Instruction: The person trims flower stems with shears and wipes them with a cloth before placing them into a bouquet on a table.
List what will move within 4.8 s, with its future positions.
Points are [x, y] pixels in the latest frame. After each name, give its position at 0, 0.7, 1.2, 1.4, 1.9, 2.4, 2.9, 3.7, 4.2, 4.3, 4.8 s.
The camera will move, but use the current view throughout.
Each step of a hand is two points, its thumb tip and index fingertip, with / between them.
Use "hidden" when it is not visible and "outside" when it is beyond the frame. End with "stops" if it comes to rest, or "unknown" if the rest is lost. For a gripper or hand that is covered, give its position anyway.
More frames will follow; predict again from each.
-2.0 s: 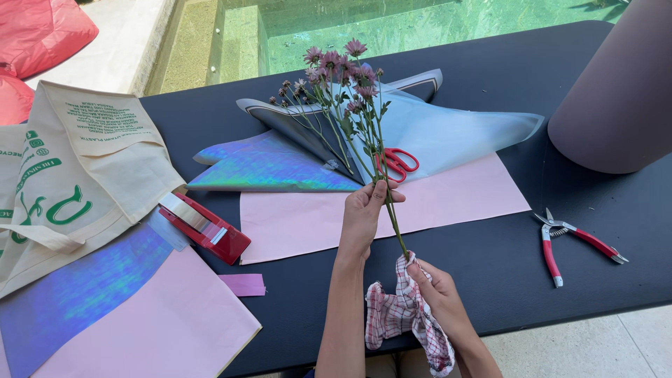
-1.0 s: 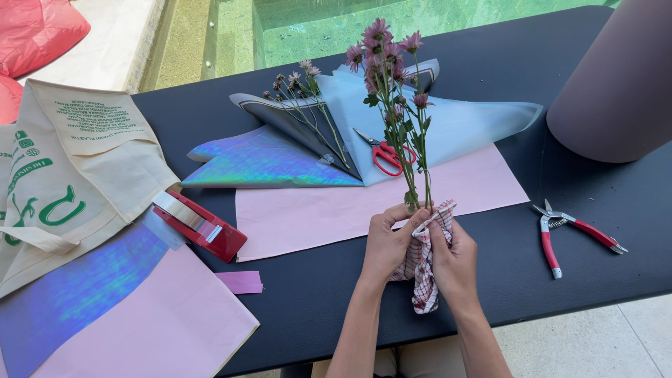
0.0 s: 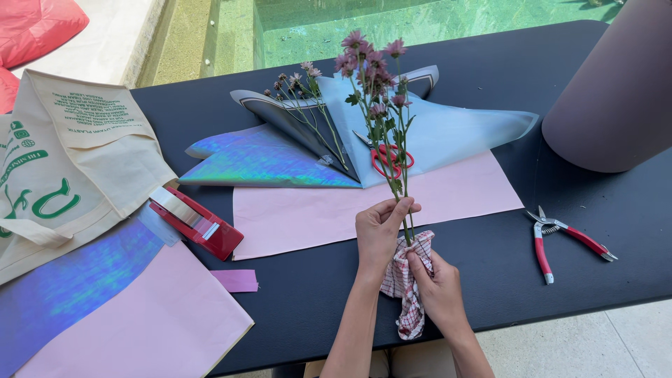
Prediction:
pink chrysanthemum stem: [384, 118] [341, 132] [366, 121] [349, 128] [374, 131] [339, 130] [314, 89] [278, 77] [279, 107] [281, 107] [286, 104]
red and white checkered cloth: [407, 281] [411, 287] [412, 276] [414, 276] [414, 290] [422, 276] [442, 240] stops
left hand: [409, 199]/[416, 203] [374, 177]/[382, 177] [388, 182]/[399, 180] [382, 183]/[393, 183] [392, 195]/[404, 194] [372, 187]/[381, 186] [361, 149]/[366, 149] [309, 147]/[312, 139] [315, 149]/[309, 142] [317, 148]/[311, 138] [325, 148]/[317, 139]
right hand: [412, 255]/[413, 273] [420, 256]/[411, 267] [415, 258]/[415, 233] [419, 257]/[418, 243] [414, 278]/[419, 271] [425, 259]/[433, 254] [375, 199]/[373, 192] [328, 141]/[327, 138] [332, 142]/[331, 141] [333, 145]/[333, 143] [335, 147]/[337, 149]

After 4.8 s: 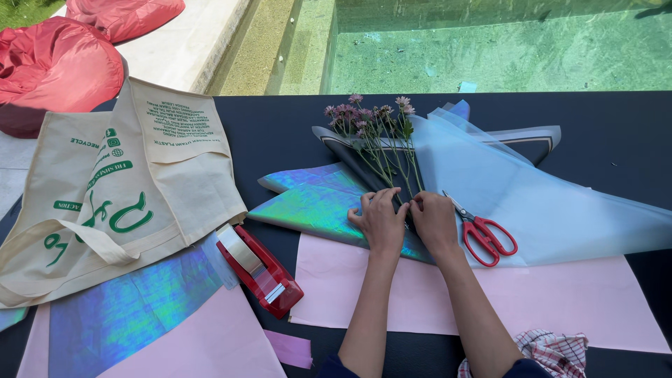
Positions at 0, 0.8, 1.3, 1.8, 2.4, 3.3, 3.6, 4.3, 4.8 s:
pink chrysanthemum stem: [372, 149] [372, 153] [372, 154] [372, 154] [372, 154] [346, 142] stops
left hand: [405, 203]/[397, 191] [404, 203]/[395, 192] [410, 208]/[402, 200] [410, 212]/[402, 202] [420, 224]/[416, 209] [598, 262]/[604, 257] outside outside outside
right hand: [414, 201]/[415, 202] [420, 205]/[425, 203] [419, 206]/[421, 207] [424, 206]/[425, 206] [428, 213]/[429, 215] [638, 257]/[621, 258] outside outside outside

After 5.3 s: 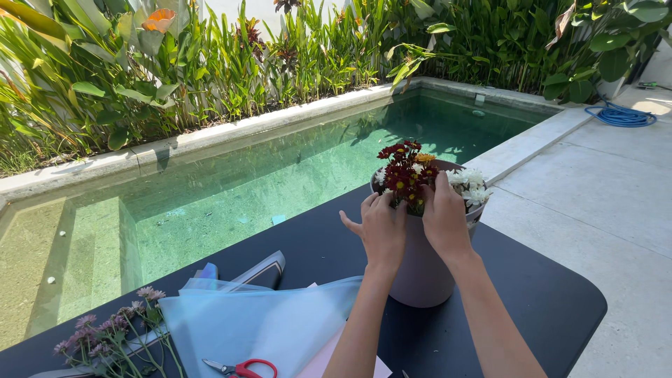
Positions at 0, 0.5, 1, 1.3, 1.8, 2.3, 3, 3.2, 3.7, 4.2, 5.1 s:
dark red chrysanthemum stem: [405, 178] [396, 158] [371, 196] [346, 214] [291, 287] outside outside outside outside outside outside
left hand: [402, 202]/[395, 197] [390, 173]/[386, 168] [412, 213]/[401, 210] [388, 197]/[384, 190] [341, 268]/[343, 257] outside outside outside outside outside outside
right hand: [430, 187]/[435, 173] [414, 209]/[418, 203] [419, 199]/[416, 199] [407, 206]/[400, 192] [397, 262]/[387, 259] outside outside outside outside outside outside

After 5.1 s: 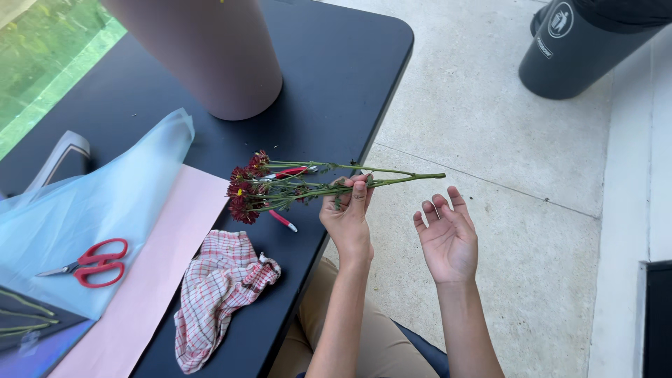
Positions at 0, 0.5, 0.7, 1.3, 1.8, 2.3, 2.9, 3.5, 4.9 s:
dark red chrysanthemum stem: [315, 186] [125, 258] [94, 287] [176, 234] [288, 193] stops
red-handled pruning shears: [279, 194] [279, 194] [279, 194] [328, 190] [410, 207] [418, 210] [417, 214] stops
left hand: [360, 181]/[355, 184] [160, 226]/[161, 233] [128, 251]/[131, 258] [207, 213]/[210, 217] [320, 186]/[318, 187] [330, 187]/[328, 189] stops
right hand: [444, 208]/[451, 191] [271, 196]/[269, 173] [260, 220]/[268, 162] [328, 209]/[319, 191] [407, 222]/[395, 209] [414, 223]/[404, 213] [414, 226]/[401, 216] stops

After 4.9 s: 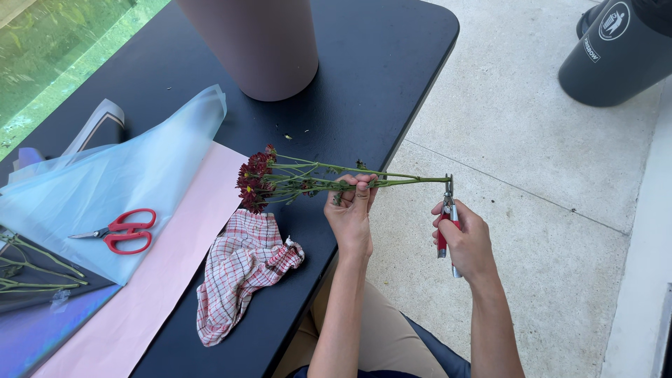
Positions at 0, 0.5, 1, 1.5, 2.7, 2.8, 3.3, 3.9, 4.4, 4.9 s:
red and white checkered cloth: [244, 268] [244, 268] [244, 268] [244, 268] [243, 264] [239, 268] [234, 270] [234, 273] [274, 263] [280, 276]
dark red chrysanthemum stem: [323, 181] [330, 180] [283, 181] [146, 244] [87, 219] [88, 214] [107, 182] [111, 184] [119, 178] [141, 163]
red-handled pruning shears: [447, 215] [461, 212] [428, 198] [303, 175] [281, 190] stops
left hand: [361, 180]/[357, 183] [372, 179]/[366, 182] [324, 175]/[322, 177] [189, 220]/[189, 222] [170, 243]/[170, 224] [166, 241]/[165, 221] [163, 240]/[169, 220] [183, 232]/[190, 218] [174, 234]/[188, 216] [196, 233]/[208, 212]
right hand: [441, 227]/[429, 216] [452, 218]/[443, 221] [407, 193]/[422, 189] [285, 187]/[309, 157] [210, 268]/[205, 273] [208, 259]/[196, 255] [204, 267]/[199, 260] [209, 257]/[205, 265] [257, 240]/[247, 241] [257, 254]/[253, 260]

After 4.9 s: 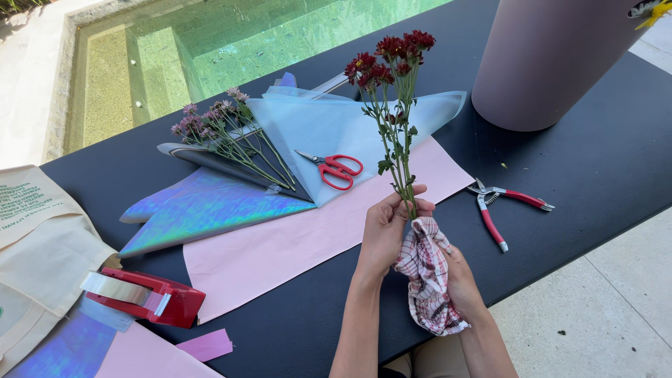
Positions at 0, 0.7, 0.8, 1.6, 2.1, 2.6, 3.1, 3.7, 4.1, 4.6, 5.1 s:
red and white checkered cloth: [428, 273] [428, 269] [432, 270] [419, 281] [444, 289] [419, 294] [412, 273] [424, 265] [437, 263] stops
dark red chrysanthemum stem: [396, 124] [418, 127] [411, 127] [387, 124] [377, 127] [402, 128] [383, 118] [352, 114] [308, 106] [214, 110] [248, 96]
left hand: [412, 199]/[425, 188] [420, 205]/[439, 205] [418, 205]/[436, 204] [406, 192]/[426, 191] [394, 186]/[417, 190] [410, 197]/[433, 201] [406, 191]/[410, 175] [383, 185]/[387, 169] [352, 181]/[355, 165] [266, 182]/[266, 168] [270, 180]/[269, 169]
right hand: [428, 243]/[417, 245] [418, 236]/[418, 238] [423, 240]/[421, 239] [419, 249]/[417, 258] [458, 263]/[448, 260] [416, 272]/[417, 280] [410, 239]/[415, 259] [415, 253]/[418, 246] [366, 216]/[365, 211] [274, 213]/[275, 205] [295, 182]/[294, 178]

